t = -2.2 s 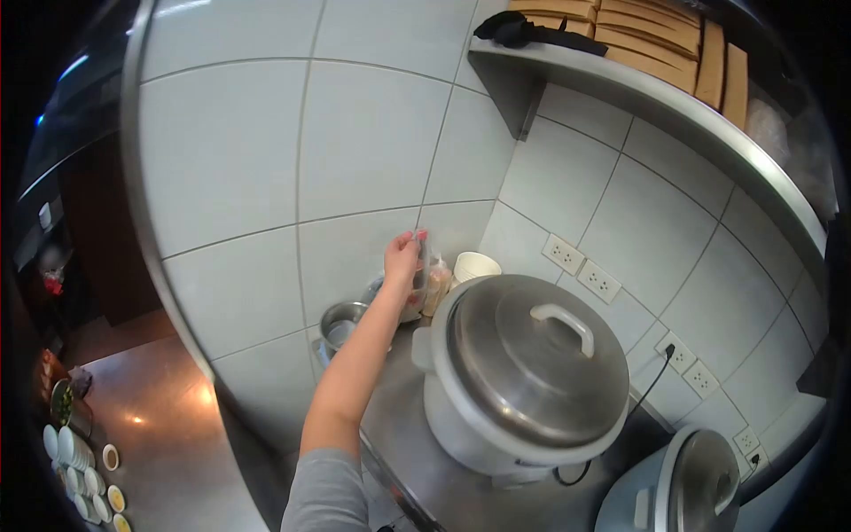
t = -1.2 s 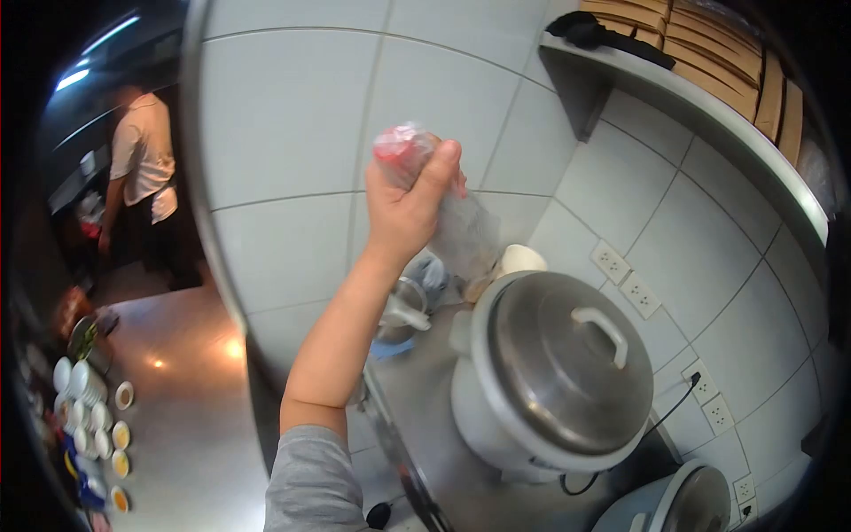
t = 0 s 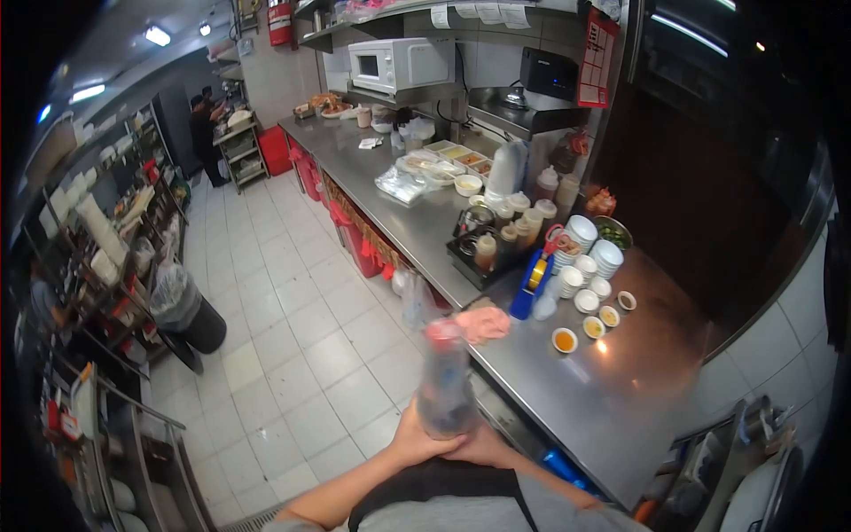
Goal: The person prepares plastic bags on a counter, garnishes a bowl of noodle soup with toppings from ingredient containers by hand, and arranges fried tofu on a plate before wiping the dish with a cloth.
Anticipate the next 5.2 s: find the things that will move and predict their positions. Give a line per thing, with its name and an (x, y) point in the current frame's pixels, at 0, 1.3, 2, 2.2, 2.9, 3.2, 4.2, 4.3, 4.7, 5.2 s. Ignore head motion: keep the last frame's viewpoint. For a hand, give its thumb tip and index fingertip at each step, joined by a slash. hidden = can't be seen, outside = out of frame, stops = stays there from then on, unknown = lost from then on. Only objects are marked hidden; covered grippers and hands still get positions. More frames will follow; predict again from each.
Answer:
plastic-wrapped bottle with red cap: (447, 382) (348, 146) (360, 142) stops
pink cloth: (481, 323) (481, 323) (481, 323) (481, 323) (484, 316) (463, 306) (420, 206) stops
stack of clear plastic bags with blue print: (400, 185) (400, 185) (400, 185) (393, 181) (389, 161) (389, 161) (382, 162) (383, 165) (386, 165) (388, 172)
clear plastic packaging wrapper: (400, 185) (400, 185) (400, 185) (393, 180) (389, 161) (389, 161) (381, 159) (383, 163) (384, 162) (389, 168)
left hand: (467, 438)/(449, 389) (357, 153)/(347, 144) (360, 178)/(358, 168) (378, 167)/(381, 160) (423, 194)/(419, 195) (419, 199)/(424, 199) (370, 172)/(373, 165) (371, 175)/(375, 166) (379, 182)/(382, 170) (375, 177)/(375, 177)
right hand: (442, 455)/(445, 402) (434, 182)/(438, 190) (430, 188)/(432, 192) (404, 200)/(412, 202) (477, 312)/(488, 320) (468, 295)/(473, 308) (403, 184)/(404, 183) (406, 186)/(406, 187) (410, 174)/(404, 181) (412, 192)/(416, 190)

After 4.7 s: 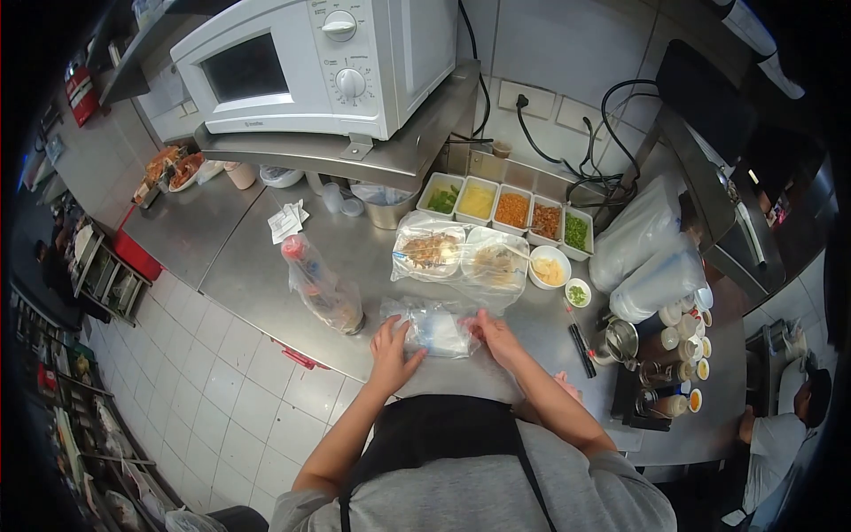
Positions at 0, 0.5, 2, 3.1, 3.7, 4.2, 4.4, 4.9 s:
stack of clear plastic bags with blue print: (436, 330) (436, 330) (454, 335) stops
clear plastic packaging wrapper: (433, 329) (440, 327) (479, 343) stops
clear plastic bag: hidden hidden (451, 354) (429, 358) (306, 302) (316, 303) (309, 291) (347, 273)
left hand: (421, 353)/(409, 324) (394, 336)/(386, 328) (427, 333)/(421, 318) (404, 311)/(416, 302) (260, 269)/(280, 275) (262, 263)/(281, 262) (259, 241)/(275, 238) (294, 287)/(306, 287)
right hand: (478, 313)/(468, 328) (491, 338)/(490, 327) (453, 319)/(453, 303) (447, 318)/(452, 320) (323, 216)/(328, 229) (319, 221)/(326, 233) (298, 202)/(306, 206) (348, 234)/(345, 235)

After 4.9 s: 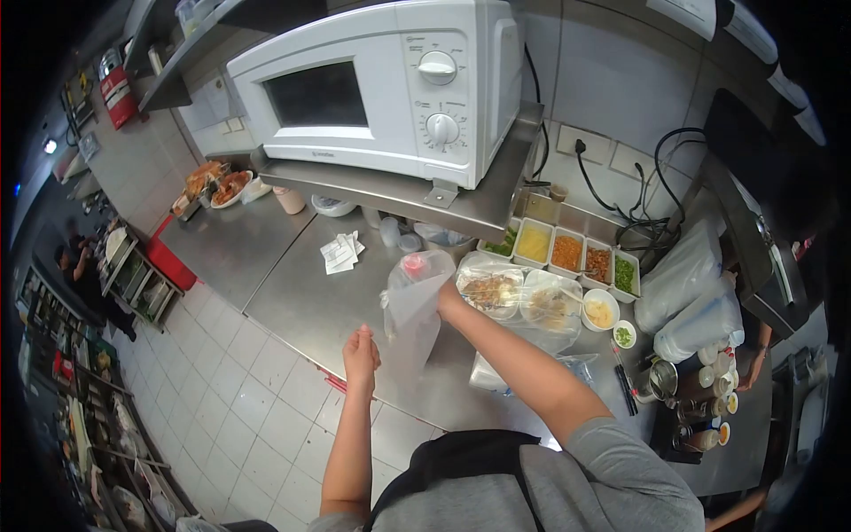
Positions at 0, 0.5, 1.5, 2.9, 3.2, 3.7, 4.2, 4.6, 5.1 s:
pink cloth: (598, 430) (598, 430) (598, 430) (598, 430) (598, 430) (603, 430) (608, 425) (667, 426) (667, 426)
stack of clear plastic bags with blue print: (503, 374) (503, 374) (503, 374) (535, 388) (529, 395) (527, 407) stops
clear plastic bag: (412, 313) (411, 338) (424, 323) stops
left hand: (358, 324)/(369, 324) (387, 316)/(395, 302) (412, 369)/(411, 366) (528, 385)/(530, 361) (530, 393)/(529, 386) (582, 432)/(589, 427) (522, 362)/(519, 358) (570, 384)/(572, 379) (541, 370)/(541, 362)
right hand: (412, 272)/(407, 273) (429, 281)/(427, 292) (603, 354)/(606, 352) (647, 375)/(654, 355) (562, 406)/(567, 391) (594, 437)/(597, 428) (594, 432)/(595, 424) (601, 380)/(577, 371) (591, 392)/(585, 364)

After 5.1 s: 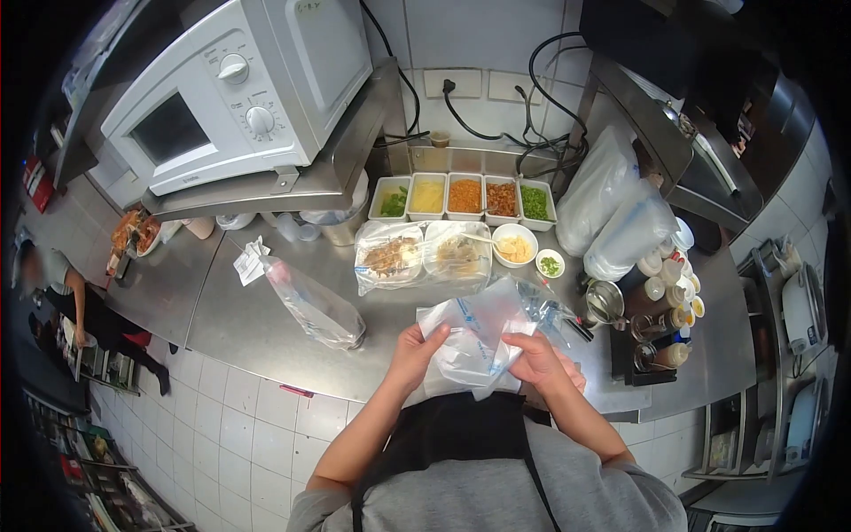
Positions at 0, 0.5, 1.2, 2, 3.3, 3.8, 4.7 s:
clear plastic bag: (476, 332) (489, 314) (475, 313) (284, 310) (299, 298) (299, 298) hidden
clear plastic bag: hidden hidden hidden hidden (412, 345) (384, 358) (283, 296)
left hand: (442, 325)/(444, 316) (438, 327)/(428, 330) (442, 283)/(448, 278) (273, 297)/(287, 298) (386, 322)/(391, 318) (354, 344)/(369, 363) (332, 347)/(341, 355)
right hand: (507, 335)/(495, 307) (540, 286)/(534, 280) (507, 301)/(498, 281) (324, 267)/(326, 273) (408, 316)/(405, 295) (369, 307)/(369, 314) (395, 319)/(404, 316)

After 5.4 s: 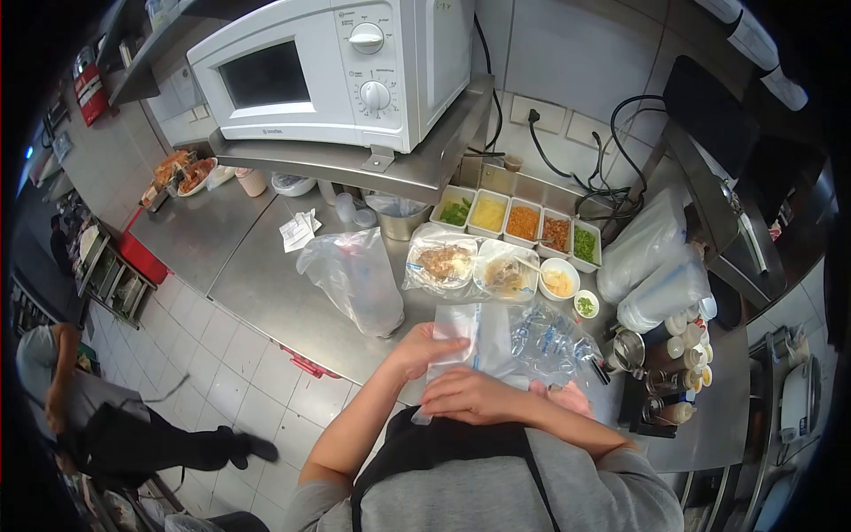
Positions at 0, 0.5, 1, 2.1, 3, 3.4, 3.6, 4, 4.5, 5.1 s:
stack of clear plastic bags with blue print: (468, 348) (479, 381) stops
clear plastic bag: (465, 339) (463, 352) hidden (377, 346) (357, 275) stops
left hand: (461, 333)/(468, 334) (455, 350)/(446, 344) unknown
right hand: (444, 411)/(429, 404) (483, 318)/(482, 313) unknown

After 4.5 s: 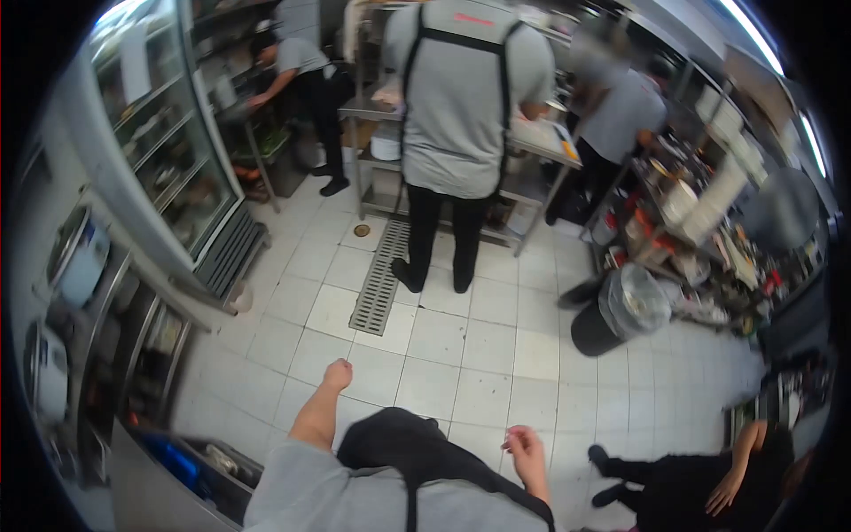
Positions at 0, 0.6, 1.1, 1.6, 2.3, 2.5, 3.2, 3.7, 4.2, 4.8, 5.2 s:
white plate: hidden hidden hidden hidden hidden hidden (358, 185) (346, 374) (524, 523) outside outside
left hand: (352, 368)/(350, 371) (303, 441)/(306, 445) (280, 380)/(280, 381) (332, 362)/(333, 366) (338, 306)/(342, 314) (343, 305)/(347, 313) (374, 322)/(380, 327) (439, 402)/(437, 408) (550, 508)/(544, 514) outside outside
right hand: (511, 439)/(510, 434) (356, 307)/(356, 301) (362, 221)/(366, 223) (379, 148)/(382, 147) (365, 132)/(366, 125) (363, 132)/(364, 124) (348, 176)/(344, 164) (325, 349)/(310, 364) outside unknown

